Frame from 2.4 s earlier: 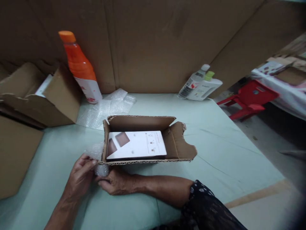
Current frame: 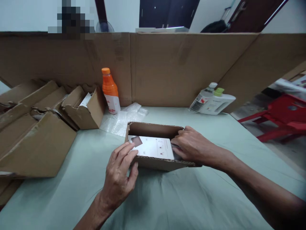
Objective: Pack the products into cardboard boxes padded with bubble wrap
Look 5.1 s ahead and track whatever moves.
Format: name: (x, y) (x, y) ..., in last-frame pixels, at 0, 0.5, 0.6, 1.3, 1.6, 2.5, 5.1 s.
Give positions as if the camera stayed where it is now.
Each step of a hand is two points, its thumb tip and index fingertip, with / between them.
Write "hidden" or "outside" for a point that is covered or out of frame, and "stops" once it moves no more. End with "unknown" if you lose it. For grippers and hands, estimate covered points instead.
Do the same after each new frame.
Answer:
open cardboard box holding a white product carton: (158, 148) (149, 148) (151, 148) (83, 150) (118, 135) (69, 139) (56, 140)
rolled bubble wrap: (176, 151) (177, 151) (176, 149) (104, 132) (131, 128) hidden hidden
right hand: (174, 145)/(180, 150) (189, 168)/(188, 149) (179, 172)/(178, 152) (108, 148)/(109, 139) (133, 144)/(136, 140) (93, 131)/(94, 119) (73, 108)/(78, 109)

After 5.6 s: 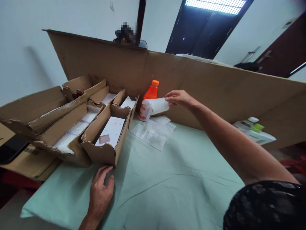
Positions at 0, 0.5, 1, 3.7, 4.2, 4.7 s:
curled bubble wrap piece: (155, 107) hidden hidden (157, 121) hidden hidden
folded bubble wrap piece: (109, 98) (109, 98) (109, 98) (164, 105) hidden hidden
left hand: (109, 174)/(112, 168) (110, 172)/(112, 167) (110, 173)/(115, 167) (115, 174)/(121, 168) (139, 174)/(138, 172) (138, 172)/(136, 170)
right hand: (163, 96)/(165, 98) (116, 117)/(115, 120) (114, 115)/(115, 115) (164, 100)/(172, 102) (81, 97)/(81, 98) (60, 114)/(58, 110)

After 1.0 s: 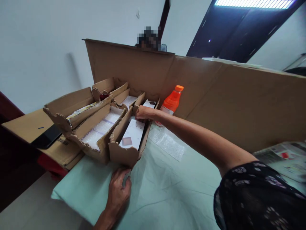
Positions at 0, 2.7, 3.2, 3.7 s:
folded bubble wrap piece: (129, 101) (187, 113) hidden hidden
left hand: (127, 176)/(131, 171) (132, 178)/(137, 173) (154, 184)/(154, 181) (153, 181)/(152, 178)
right hand: (134, 118)/(135, 119) (189, 108)/(198, 111) (109, 100)/(108, 101) (88, 113)/(86, 109)

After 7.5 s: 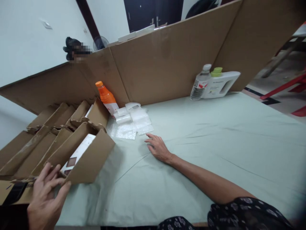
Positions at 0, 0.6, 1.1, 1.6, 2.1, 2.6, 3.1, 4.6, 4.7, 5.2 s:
open cardboard box holding a white product carton: (83, 151) (95, 161) (131, 138) (125, 140) stops
rectangular bubble wrap sheet: (143, 124) (143, 124) (146, 119) (148, 115) (155, 113) (177, 158) (171, 168) (169, 167) (169, 168) (172, 177)
right hand: (149, 145)/(144, 142) (130, 174)/(124, 154) (158, 154)/(154, 137) (151, 118)/(151, 117) (162, 106)/(163, 109) (191, 163)/(189, 159) (184, 178)/(185, 167) (188, 215)/(181, 198) (182, 204)/(175, 192) (186, 207)/(182, 192)

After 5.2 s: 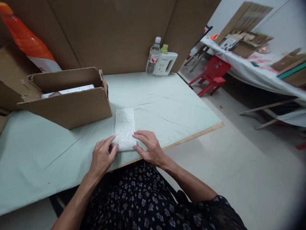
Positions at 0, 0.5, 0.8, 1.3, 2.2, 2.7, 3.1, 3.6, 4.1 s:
rectangular bubble wrap sheet: (125, 130) (123, 130) (123, 132) (119, 129) (115, 141) (97, 81) (104, 76) (99, 85) (98, 84)
left hand: (116, 143)/(116, 136) (115, 143)/(118, 137) (117, 147)/(122, 139) (112, 141)/(108, 132) (113, 141)/(112, 137) (99, 124)/(97, 119) (99, 123)/(96, 118) (100, 123)/(100, 119) (92, 125)/(92, 124)
right hand: (133, 145)/(130, 136) (131, 144)/(128, 137) (129, 144)/(126, 140) (126, 137)/(124, 134) (120, 144)/(121, 139) (106, 81)/(106, 71) (104, 68)/(102, 66) (102, 86)/(99, 88) (102, 74)/(100, 76)

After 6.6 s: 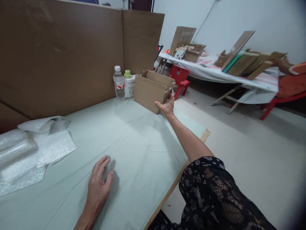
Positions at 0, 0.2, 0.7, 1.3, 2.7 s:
left hand: (110, 170)/(110, 160) (111, 170)/(112, 161) (111, 170)/(115, 160) outside unknown

